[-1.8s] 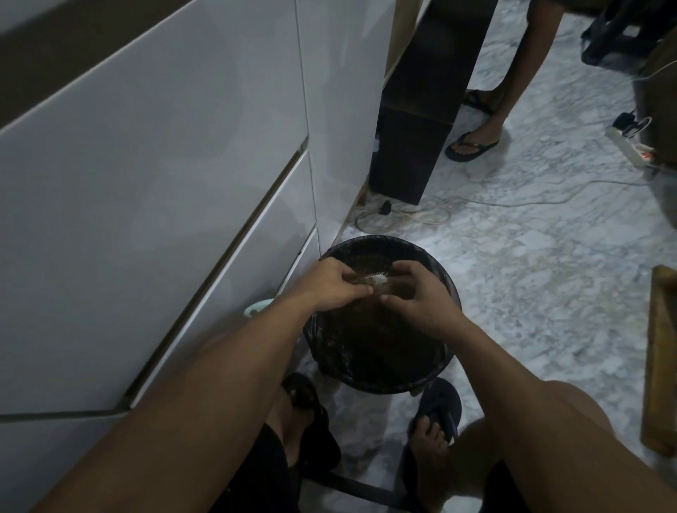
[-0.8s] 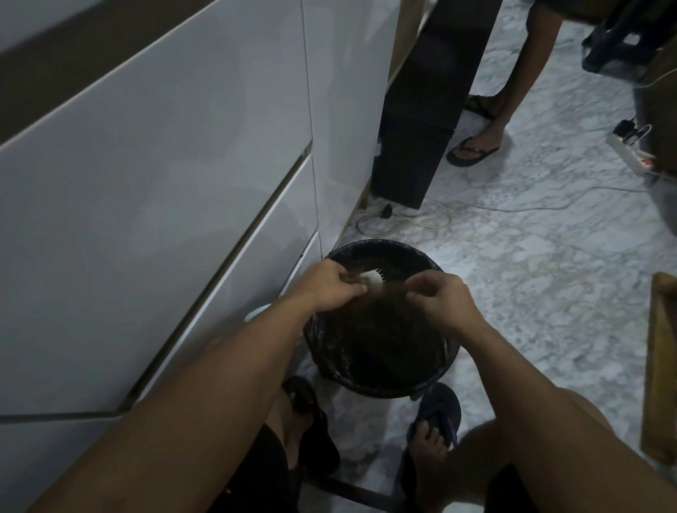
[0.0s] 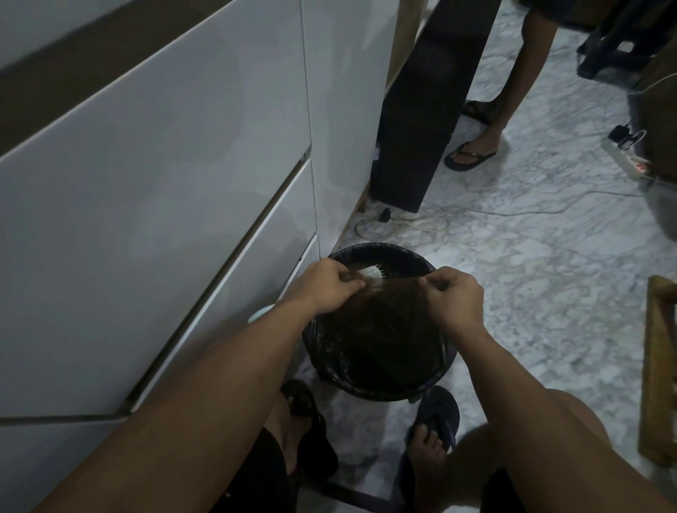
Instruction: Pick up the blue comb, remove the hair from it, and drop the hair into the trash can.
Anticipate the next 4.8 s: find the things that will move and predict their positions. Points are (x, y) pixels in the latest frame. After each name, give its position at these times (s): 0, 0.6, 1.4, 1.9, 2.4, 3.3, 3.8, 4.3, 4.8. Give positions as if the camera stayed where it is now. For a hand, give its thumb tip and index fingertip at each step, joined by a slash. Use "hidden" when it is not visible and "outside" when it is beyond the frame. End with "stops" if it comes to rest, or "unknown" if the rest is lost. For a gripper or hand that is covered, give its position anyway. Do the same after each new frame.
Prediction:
pale blue comb: (361, 277) (365, 281) (349, 268) (361, 271) (351, 264) (359, 269) (351, 269) (361, 268) (350, 263)
clump of brown hair: (391, 292) (378, 295) (385, 293) (375, 297) (384, 290) (376, 289) (382, 286) (373, 292) (378, 286)
left hand: (363, 281)/(355, 284) (368, 292)/(365, 284) (356, 280)/(350, 275) (368, 283)/(366, 273) (365, 273)/(360, 266) (369, 288)/(363, 280) (358, 281)/(352, 283) (367, 279)/(365, 281) (355, 268)/(345, 280)
right hand: (423, 277)/(420, 281) (382, 299)/(398, 284) (435, 294)/(424, 298) (387, 297)/(380, 300) (434, 293)/(420, 292) (395, 286)/(390, 307) (432, 280)/(420, 292) (377, 304)/(370, 310) (418, 279)/(416, 302)

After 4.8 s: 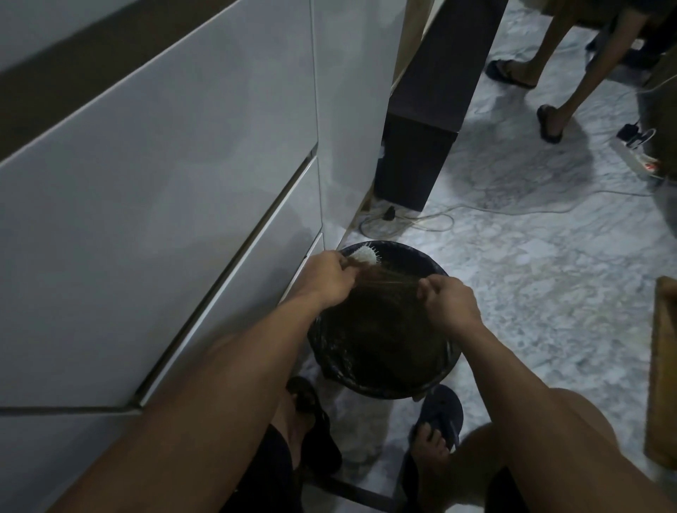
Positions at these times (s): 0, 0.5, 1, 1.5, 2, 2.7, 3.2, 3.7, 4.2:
pale blue comb: (355, 260) (372, 273) (362, 266) (354, 258) (376, 261) (360, 258) (369, 272) (367, 273) (371, 266)
left hand: (361, 265)/(351, 277) (377, 284)/(370, 283) (367, 280)/(359, 275) (358, 271)/(354, 267) (377, 273)/(377, 269) (367, 267)/(362, 266) (373, 285)/(372, 277) (367, 284)/(367, 283) (368, 284)/(374, 280)
right hand: (424, 277)/(422, 300) (389, 291)/(398, 277) (424, 285)/(425, 279) (417, 283)/(418, 288) (377, 320)/(370, 287) (412, 293)/(409, 310) (393, 289)/(388, 298) (438, 278)/(429, 280) (381, 305)/(375, 301)

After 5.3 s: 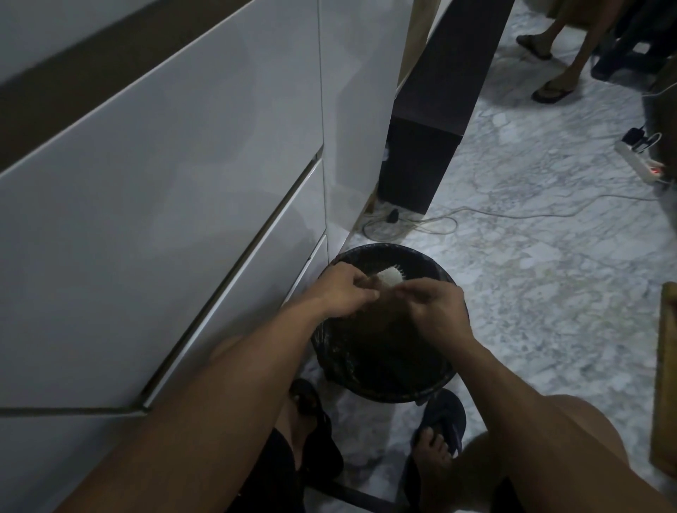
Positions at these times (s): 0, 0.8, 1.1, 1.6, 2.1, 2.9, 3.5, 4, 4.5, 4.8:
pale blue comb: (380, 280) (378, 275) (374, 273) (372, 282) (370, 288) (371, 265) (371, 273) (375, 277) (370, 287) (368, 283)
clump of brown hair: (388, 296) (392, 292) (394, 289) (390, 295) (397, 291) (387, 283) (386, 293) (398, 294) (386, 307) (402, 293)
left hand: (377, 291)/(373, 297) (384, 291)/(385, 275) (381, 286)/(382, 268) (376, 308)/(382, 294) (366, 304)/(376, 295) (376, 263)/(361, 281) (371, 276)/(360, 290) (370, 285)/(364, 298) (381, 294)/(365, 310) (368, 291)/(359, 304)
right hand: (406, 296)/(395, 283) (396, 295)/(383, 288) (418, 284)/(411, 300) (390, 316)/(380, 299) (429, 287)/(414, 293) (402, 281)/(400, 303) (398, 295)/(400, 269) (437, 273)/(429, 269) (390, 293)/(378, 272) (443, 278)/(430, 270)

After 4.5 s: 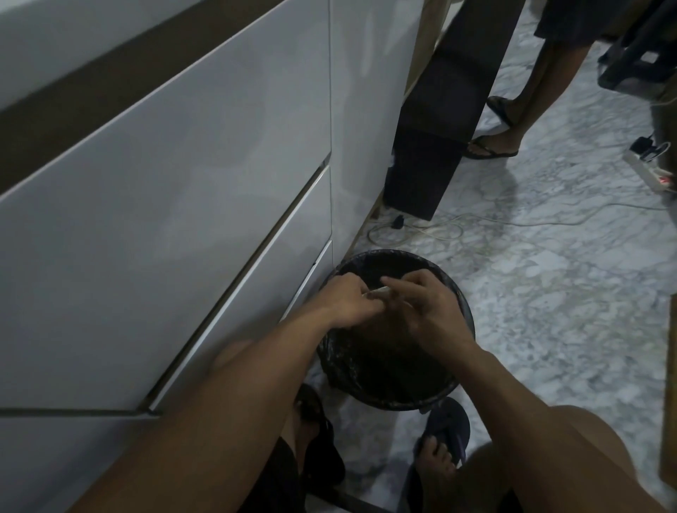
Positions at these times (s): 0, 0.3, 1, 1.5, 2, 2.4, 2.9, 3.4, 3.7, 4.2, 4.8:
pale blue comb: (376, 293) (374, 289) (366, 276) (369, 282) (365, 283) (366, 273) (368, 281) (370, 288) (371, 279) (378, 287) (362, 265)
clump of brown hair: (391, 314) (408, 300) (404, 285) (402, 293) (398, 293) (406, 288) (399, 295) (396, 297) (394, 295) (400, 297) (391, 292)
left hand: (387, 300)/(370, 316) (373, 297)/(364, 311) (364, 296)/(373, 288) (373, 296)/(372, 287) (393, 296)/(378, 288) (384, 274)/(376, 280) (367, 286)/(370, 278) (383, 286)/(376, 286) (385, 281)/(374, 281) (398, 303)/(387, 299) (376, 259)/(360, 282)
right hand: (396, 300)/(384, 279) (449, 286)/(436, 277) (431, 289)/(418, 304) (424, 309)/(427, 279) (420, 292)/(415, 286) (435, 304)/(436, 279) (419, 292)/(406, 292) (409, 291)/(401, 289) (404, 292)/(396, 295) (402, 289)/(398, 304) (403, 299)/(396, 309)

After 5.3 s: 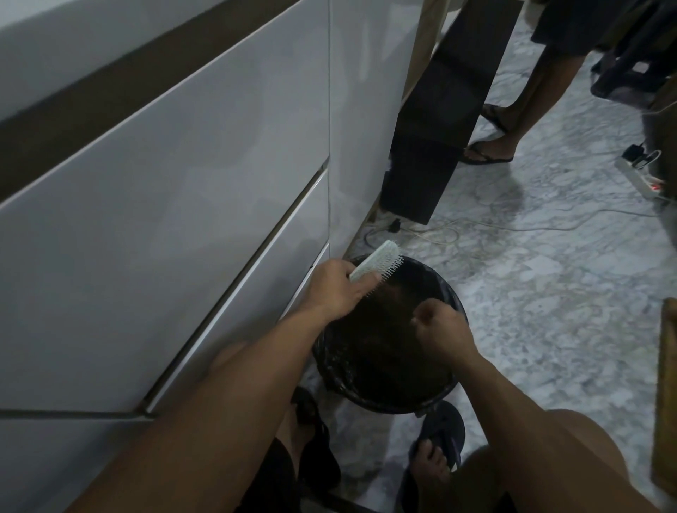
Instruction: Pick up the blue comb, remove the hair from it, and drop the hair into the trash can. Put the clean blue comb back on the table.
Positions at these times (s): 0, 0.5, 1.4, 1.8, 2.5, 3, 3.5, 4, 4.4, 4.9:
pale blue comb: (363, 272) (377, 281) (375, 292) (370, 287) (365, 271) (373, 299) (380, 283) (419, 154) outside outside
clump of brown hair: (396, 300) (391, 305) (389, 312) (397, 322) (405, 333) hidden hidden hidden hidden hidden
left hand: (379, 271)/(363, 282) (381, 279)/(376, 285) (366, 291)/(383, 288) (362, 288)/(378, 284) (358, 272)/(364, 264) (378, 293)/(382, 288) (382, 283)/(385, 277) (428, 164)/(389, 115) outside outside
right hand: (414, 321)/(413, 311) (401, 307)/(394, 314) (391, 306)/(410, 299) (402, 319)/(405, 305) (421, 328)/(411, 335) (399, 304)/(396, 310) (382, 309)/(382, 301) (424, 216)/(422, 194) outside outside

